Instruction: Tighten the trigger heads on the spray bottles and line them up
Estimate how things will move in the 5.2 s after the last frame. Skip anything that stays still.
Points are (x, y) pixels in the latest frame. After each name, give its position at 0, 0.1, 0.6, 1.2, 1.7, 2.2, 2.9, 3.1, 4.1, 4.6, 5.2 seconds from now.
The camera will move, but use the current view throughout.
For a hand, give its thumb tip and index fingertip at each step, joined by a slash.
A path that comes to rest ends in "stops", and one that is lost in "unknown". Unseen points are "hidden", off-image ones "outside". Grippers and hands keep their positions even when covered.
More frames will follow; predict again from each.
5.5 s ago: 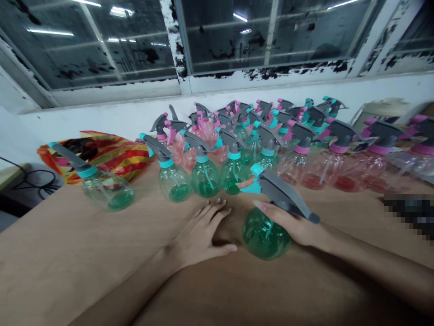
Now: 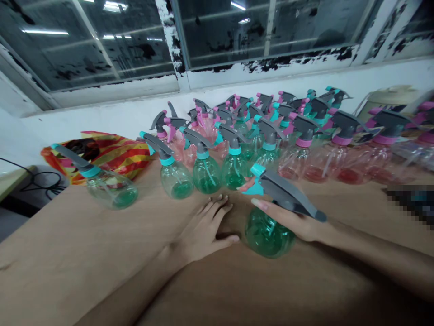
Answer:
green spray bottle with grey and teal trigger: hidden (273, 220) (274, 222) (269, 221) (255, 225) (148, 217) (142, 186) (142, 184) (141, 177) stops
green spray bottle with grey and teal trigger: (174, 174) (174, 174) (174, 174) (174, 174) (174, 174) (174, 174) (174, 174) (174, 174) (173, 178) (173, 194) (247, 242)
left hand: (239, 241)/(232, 205) (239, 241)/(233, 205) (238, 239)/(232, 204) (246, 259)/(239, 209) (227, 263)/(219, 221) (144, 282)/(143, 243) (138, 284)/(137, 247) (138, 283)/(138, 247) (135, 282)/(135, 248) (141, 272)/(142, 236) (252, 278)/(238, 217)

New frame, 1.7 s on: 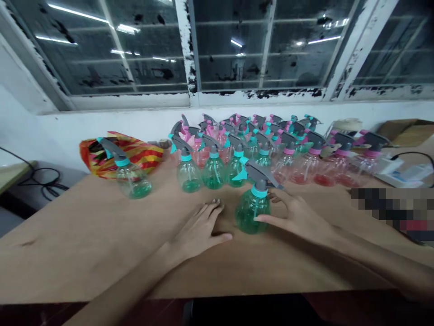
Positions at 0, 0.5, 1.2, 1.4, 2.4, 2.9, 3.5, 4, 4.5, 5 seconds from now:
green spray bottle with grey and teal trigger: (255, 204) (171, 199) (161, 178) (160, 177) (160, 171) stops
green spray bottle with grey and teal trigger: (189, 169) (189, 169) (189, 169) (189, 169) (188, 172) (190, 183) (250, 213) (299, 213) (284, 190) (281, 186)
left hand: (232, 238)/(224, 208) (163, 254)/(160, 224) (157, 255)/(155, 228) (157, 255)/(155, 228) (154, 254)/(153, 228) (163, 242)/(163, 215) (253, 240)/(242, 200) (305, 248)/(287, 197) (257, 220)/(249, 190) (252, 210)/(248, 194)
right hand: (258, 218)/(259, 190) (165, 211)/(179, 187) (159, 184)/(170, 165) (160, 182)/(169, 163) (183, 172)/(195, 159) (181, 186)/(196, 172) (250, 222)/(255, 199) (290, 190)/(281, 178) (272, 174)/(270, 171) (269, 171)/(269, 171)

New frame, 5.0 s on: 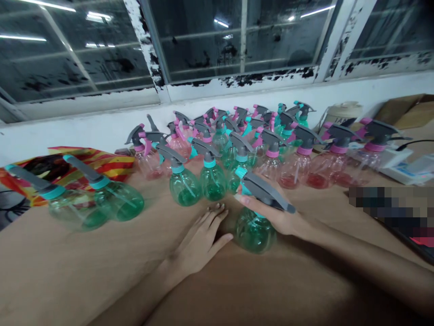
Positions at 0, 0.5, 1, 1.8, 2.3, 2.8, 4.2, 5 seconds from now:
left hand: (231, 236)/(228, 212) (231, 237)/(228, 214) (231, 237)/(229, 214) (231, 237)/(229, 215) (232, 237)/(230, 215) (226, 238)/(225, 217) (222, 239)/(221, 218) (221, 239)/(221, 218)
right hand: (239, 199)/(242, 196) (238, 200)/(233, 191) (239, 200)/(241, 198) (240, 201)/(236, 191) (241, 203)/(236, 186) (240, 203)/(232, 188) unknown

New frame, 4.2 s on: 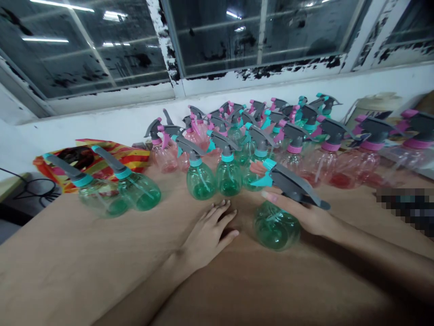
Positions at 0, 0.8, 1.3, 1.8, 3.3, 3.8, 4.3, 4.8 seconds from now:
green spray bottle with grey and teal trigger: hidden (280, 217) (278, 216) (280, 216) (278, 217) (280, 217) (213, 226) (167, 196)
left hand: (237, 233)/(236, 213) (237, 233)/(236, 212) (237, 233)/(236, 212) (237, 232)/(236, 212) (237, 233)/(236, 213) (235, 235)/(233, 215) (180, 275)/(184, 243) (155, 291)/(159, 255)

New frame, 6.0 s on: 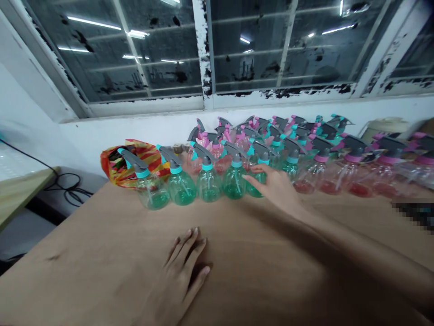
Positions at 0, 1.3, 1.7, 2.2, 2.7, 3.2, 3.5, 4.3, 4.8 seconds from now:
green spray bottle with grey and teal trigger: (235, 176) (280, 229) (331, 239) (320, 217) (310, 212) stops
left hand: (204, 270)/(207, 240) (288, 258)/(271, 220) (347, 282)/(309, 224) (288, 247)/(273, 207) (285, 241)/(273, 208) (285, 240)/(273, 210) (285, 239)/(273, 211) stops
right hand: (245, 176)/(249, 170) (298, 240)/(290, 207) (337, 216)/(319, 199) (316, 192)/(304, 187) (300, 185)/(298, 193) (301, 187)/(289, 179) (302, 187)/(290, 180) (300, 187)/(297, 191) (303, 188)/(292, 179)

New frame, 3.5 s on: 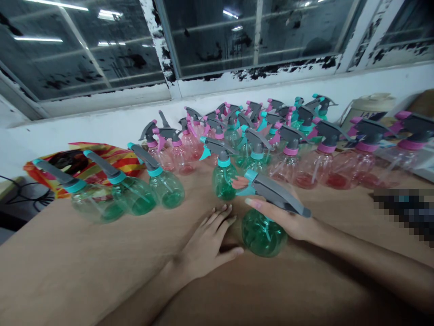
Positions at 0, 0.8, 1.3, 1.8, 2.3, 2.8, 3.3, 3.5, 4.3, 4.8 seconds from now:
right hand: (247, 202)/(238, 191) (245, 203)/(247, 204) (247, 204)/(239, 191) (249, 203)/(239, 189) (247, 202)/(244, 199) (249, 202)/(245, 197) (250, 202)/(240, 189) (250, 201)/(240, 188) (249, 200)/(248, 201) (250, 202)/(241, 190)

